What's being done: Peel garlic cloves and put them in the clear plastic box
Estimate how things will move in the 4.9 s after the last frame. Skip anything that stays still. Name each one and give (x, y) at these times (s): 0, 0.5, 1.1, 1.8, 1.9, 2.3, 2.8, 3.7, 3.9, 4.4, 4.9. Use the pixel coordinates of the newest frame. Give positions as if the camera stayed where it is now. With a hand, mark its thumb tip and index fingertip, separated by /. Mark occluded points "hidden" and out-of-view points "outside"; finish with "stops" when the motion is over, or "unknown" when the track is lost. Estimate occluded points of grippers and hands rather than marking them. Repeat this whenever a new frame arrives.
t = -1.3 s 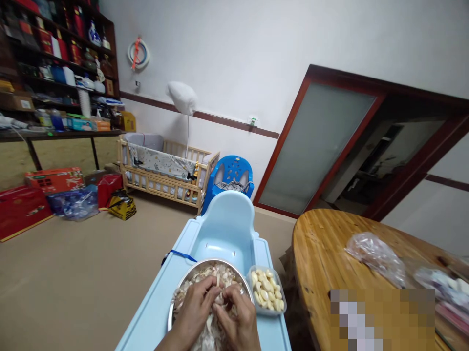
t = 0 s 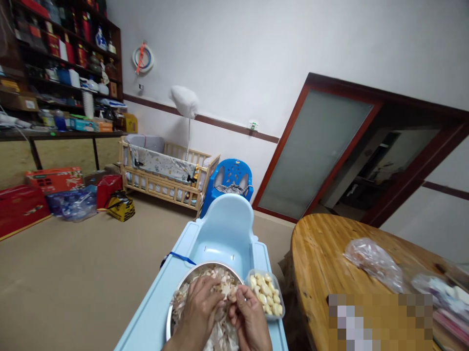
garlic clove: (232, 293) (223, 290) (218, 288) (218, 297) (219, 297) (223, 294) (211, 281) (214, 285) (213, 288) (219, 294) (218, 292)
left hand: (215, 299)/(226, 298) (215, 299)/(226, 291) (210, 290)/(220, 281) (220, 292)/(231, 296) (220, 292)/(231, 299) (223, 287)/(232, 295) (208, 272)/(217, 280) (214, 282)/(221, 275) (215, 282)/(222, 276) (222, 286)/(229, 286) (221, 279)/(226, 285)
right hand: (237, 287)/(236, 292) (226, 287)/(222, 293) (225, 292)/(219, 291) (228, 295)/(223, 304) (229, 295)/(224, 304) (232, 297)/(223, 304) (225, 304)/(219, 312) (218, 295)/(213, 288) (218, 296)/(212, 294) (225, 297)/(220, 309) (226, 300)/(218, 303)

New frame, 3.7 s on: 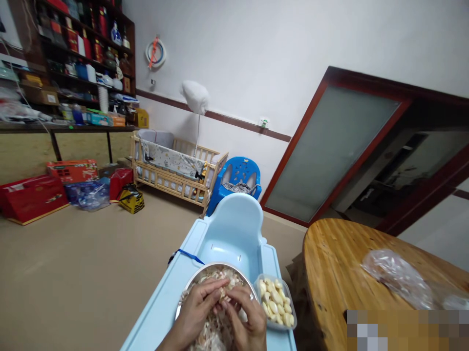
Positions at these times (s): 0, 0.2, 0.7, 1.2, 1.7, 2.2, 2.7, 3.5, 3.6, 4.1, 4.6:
garlic clove: (224, 291) (223, 293) (229, 300) (228, 297) (219, 283) (224, 287) (226, 297) stops
left hand: (224, 288)/(231, 280) (225, 288)/(232, 281) (233, 293)/(239, 293) (232, 285)/(236, 290) (218, 270)/(223, 270) (224, 281)/(231, 277) (229, 287)/(237, 298) (230, 287)/(237, 295) (230, 288)/(237, 295) (231, 286)/(238, 298) (228, 285)/(235, 294)
right hand: (228, 302)/(223, 293) (228, 302)/(222, 300) (235, 304)/(230, 317) (236, 307)/(227, 310) (231, 306)/(224, 313) (231, 295)/(227, 291) (236, 297)/(229, 306) (237, 299)/(228, 302) (236, 298)/(230, 303) (239, 299)/(228, 299) (237, 294)/(229, 299)

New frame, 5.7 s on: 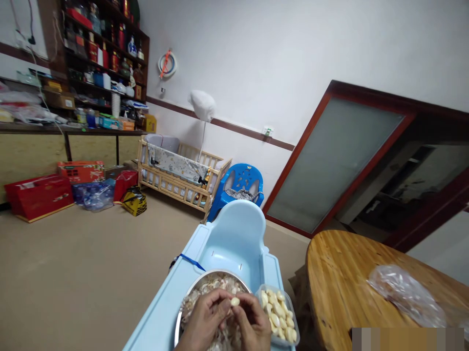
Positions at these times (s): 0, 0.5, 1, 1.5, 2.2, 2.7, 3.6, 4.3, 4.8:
left hand: (235, 297)/(238, 305) (231, 297)/(236, 309) (233, 304)/(241, 306) (229, 305)/(234, 316) (228, 302)/(232, 316) (230, 305)/(240, 298) (226, 301)/(232, 310) (234, 301)/(240, 307) (231, 304)/(234, 304)
right hand: (236, 302)/(234, 299) (234, 302)/(233, 293) (243, 303)/(240, 294) (242, 304)/(240, 312) (242, 301)/(243, 295) (241, 300)/(240, 296) (235, 307)/(232, 308) (238, 305)/(234, 312) (236, 311)/(229, 315)

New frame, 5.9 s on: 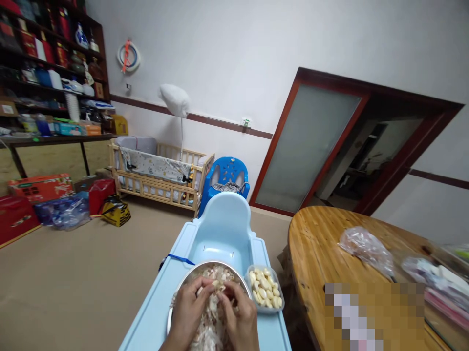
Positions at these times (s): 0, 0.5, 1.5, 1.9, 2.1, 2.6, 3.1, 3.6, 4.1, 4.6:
garlic clove: (218, 287) (223, 289) (226, 285) (254, 276) hidden hidden hidden hidden hidden hidden
left hand: (215, 281)/(217, 288) (216, 284)/(221, 297) (216, 287)/(222, 281) (214, 286)/(214, 300) (213, 286)/(213, 303) (214, 289)/(219, 273) (221, 298)/(215, 279) (219, 301)/(217, 293) (221, 301)/(218, 298) (218, 298)/(217, 290)
right hand: (223, 293)/(220, 285) (225, 287)/(223, 291) (228, 284)/(224, 284) (255, 276)/(252, 276) (271, 277)/(267, 276) (267, 280)/(262, 275) (224, 298)/(220, 290) (219, 299)/(216, 299) (219, 296)/(219, 305) (219, 295)/(218, 300)

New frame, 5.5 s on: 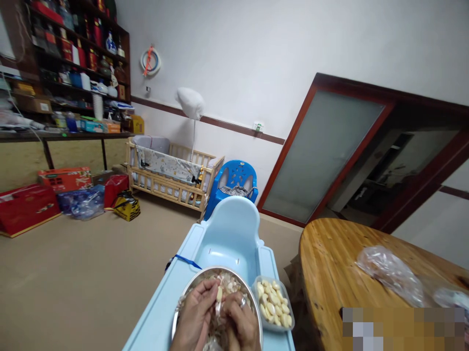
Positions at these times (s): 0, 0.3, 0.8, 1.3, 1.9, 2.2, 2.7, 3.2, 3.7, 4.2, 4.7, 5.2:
garlic clove: (219, 293) (218, 293) (212, 287) (221, 293) (222, 297) (222, 297) (220, 290) (217, 287) (226, 296) (226, 299) (226, 301) (226, 304)
left hand: (221, 285)/(219, 284) (221, 285)/(219, 284) (215, 278)/(216, 276) (223, 291)/(226, 282) (226, 291)/(229, 285) (226, 291)/(228, 285) (223, 284)/(224, 277) (219, 280)/(221, 274) (225, 291)/(228, 291) (227, 294)/(227, 291) (227, 292)/(228, 277) (230, 304)/(232, 282)
right hand: (227, 314)/(220, 322) (229, 302)/(225, 310) (228, 305)/(220, 302) (228, 300)/(222, 297) (235, 299)/(224, 302) (233, 298)/(224, 302) (233, 304)/(225, 310) (230, 302)/(225, 291) (231, 298)/(225, 305) (234, 295)/(231, 305) (238, 292)/(232, 298) (243, 289)/(238, 295)

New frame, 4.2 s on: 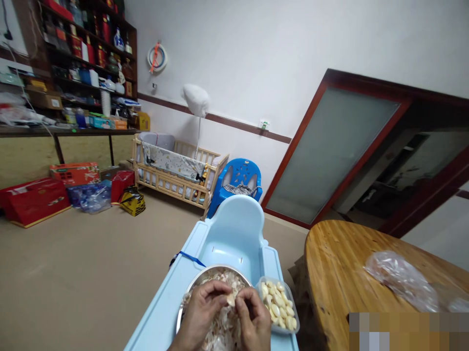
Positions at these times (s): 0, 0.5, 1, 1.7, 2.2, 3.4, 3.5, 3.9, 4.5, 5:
garlic clove: (231, 299) (231, 302) (231, 304) (217, 295) (225, 306) (228, 300) (226, 295) (218, 286) (222, 296) (225, 299)
left hand: (232, 295)/(232, 291) (231, 293)/(233, 277) (234, 305)/(237, 282) (222, 297)/(222, 273) (219, 309)/(227, 282) (236, 308)/(236, 295) (233, 303)/(230, 291) (220, 280)/(222, 275) (225, 287)/(229, 287) (229, 289)/(231, 290)
right hand: (239, 295)/(235, 305) (242, 293)/(236, 298) (248, 290)/(242, 296) (239, 293)/(235, 302) (236, 299)/(231, 302) (239, 301)/(230, 305) (240, 305)/(229, 305) (237, 304)/(227, 304) (233, 299)/(223, 297) (233, 300)/(226, 309)

